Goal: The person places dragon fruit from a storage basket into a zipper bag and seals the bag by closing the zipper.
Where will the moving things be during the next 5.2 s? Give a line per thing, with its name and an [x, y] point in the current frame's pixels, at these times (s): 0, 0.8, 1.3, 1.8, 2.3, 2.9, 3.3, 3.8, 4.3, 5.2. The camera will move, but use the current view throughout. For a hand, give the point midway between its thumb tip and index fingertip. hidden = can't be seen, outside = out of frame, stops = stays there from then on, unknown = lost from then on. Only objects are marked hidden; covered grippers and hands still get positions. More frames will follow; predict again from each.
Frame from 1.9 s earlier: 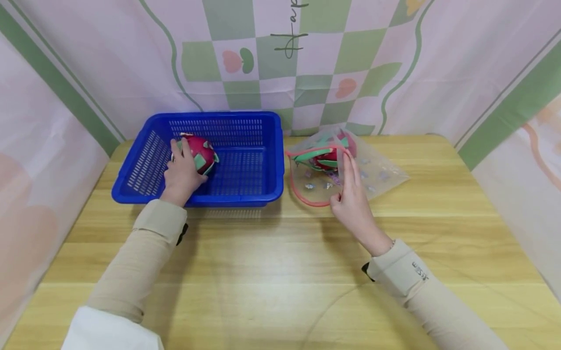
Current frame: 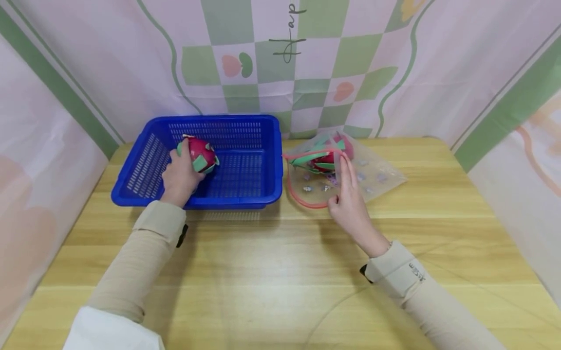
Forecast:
pink dragon fruit with green leaves: [199, 156] [200, 139] [221, 129] [246, 133] [263, 147] [290, 162] [305, 165] [315, 166] [320, 169] [328, 175]
clear zipper bag with red seal: [343, 170] [344, 171] [346, 170] [344, 168] [344, 167] [348, 167] [354, 166] [359, 167] stops
left hand: [206, 155] [205, 141] [226, 134] [247, 137] [259, 148] [286, 162] [303, 164] [316, 167] [322, 173] [331, 181]
right hand: [351, 176] [353, 175] [354, 170] [351, 161] [353, 158] [353, 158] [354, 160] [355, 164] [355, 167] [361, 171]

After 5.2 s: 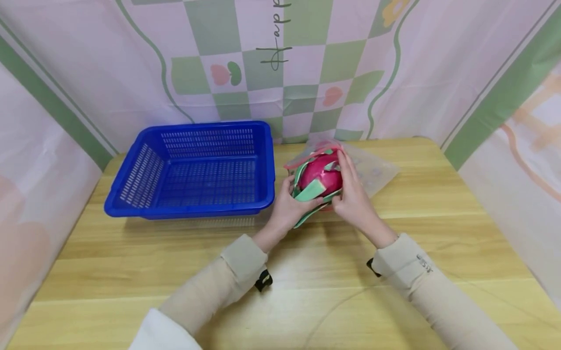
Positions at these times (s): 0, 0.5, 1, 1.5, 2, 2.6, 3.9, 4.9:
pink dragon fruit with green leaves: [319, 178] [324, 177] [324, 181] [324, 184] [323, 186] [323, 186] [333, 177] [339, 180]
clear zipper bag with red seal: [350, 169] [349, 169] [348, 170] [346, 171] [343, 170] stops
left hand: [322, 184] [329, 182] [329, 184] [324, 188] [314, 188] [311, 192] [316, 179] [313, 181]
right hand: [350, 173] [352, 173] [350, 176] [346, 183] [347, 185] [351, 181] [343, 183] [342, 183]

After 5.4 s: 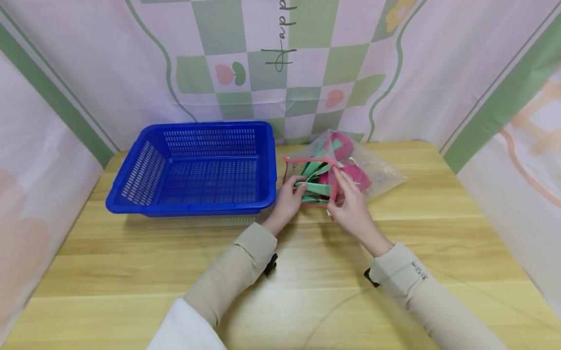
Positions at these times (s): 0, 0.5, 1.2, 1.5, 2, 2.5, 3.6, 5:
left hand: [318, 180] [329, 179] [332, 176] [330, 174] [326, 176] [325, 174] [318, 190] [324, 200]
right hand: [345, 183] [346, 184] [344, 187] [338, 185] [328, 180] [326, 181] [329, 211] [330, 205]

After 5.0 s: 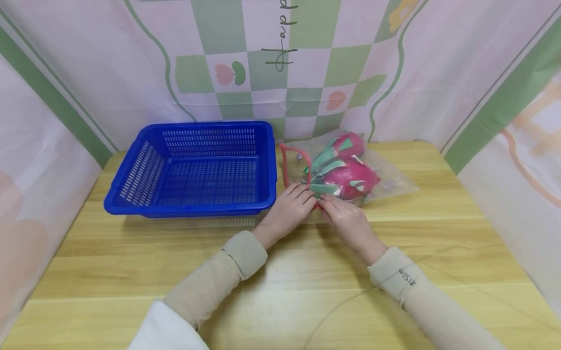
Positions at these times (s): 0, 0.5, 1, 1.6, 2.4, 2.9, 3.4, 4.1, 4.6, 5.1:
left hand: [325, 201] [328, 201] [330, 196] [329, 192] [325, 186] [322, 186] [324, 181] [327, 181] [330, 184] [327, 190]
right hand: [331, 206] [336, 206] [335, 202] [337, 201] [332, 200] [330, 197] [340, 199] [348, 203] stops

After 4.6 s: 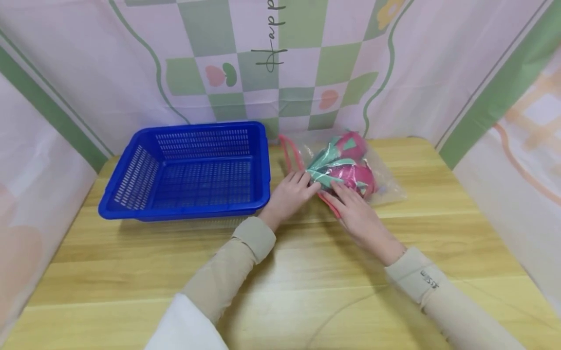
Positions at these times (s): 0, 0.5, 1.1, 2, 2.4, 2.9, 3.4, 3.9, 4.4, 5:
left hand: [323, 183] [321, 188] [317, 183] [316, 177] [318, 176] [319, 174] [318, 170] [324, 171] [315, 165] [298, 157]
right hand: [339, 201] [341, 201] [328, 197] [334, 199] [330, 190] [330, 185] [337, 192] [334, 181] [334, 181] [338, 191]

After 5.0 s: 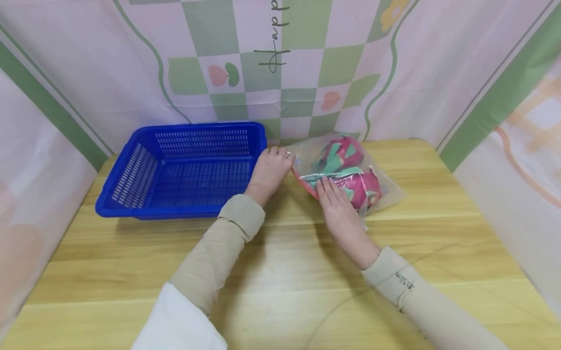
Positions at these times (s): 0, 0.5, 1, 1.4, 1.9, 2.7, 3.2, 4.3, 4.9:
pink dragon fruit with green leaves: [356, 188] [356, 188] [356, 188] [356, 188] [356, 188] [356, 188] [356, 188] [332, 182] [332, 182]
clear zipper bag with red seal: [342, 174] [340, 174] [339, 173] [338, 173] [339, 173] [336, 170] [336, 170] [327, 171] [330, 170]
left hand: [299, 158] [300, 154] [293, 149] [290, 150] [291, 149] [278, 148] [282, 154] [314, 167] [317, 166]
right hand: [338, 192] [337, 191] [337, 193] [337, 193] [333, 186] [315, 176] [309, 175] [367, 168] [364, 171]

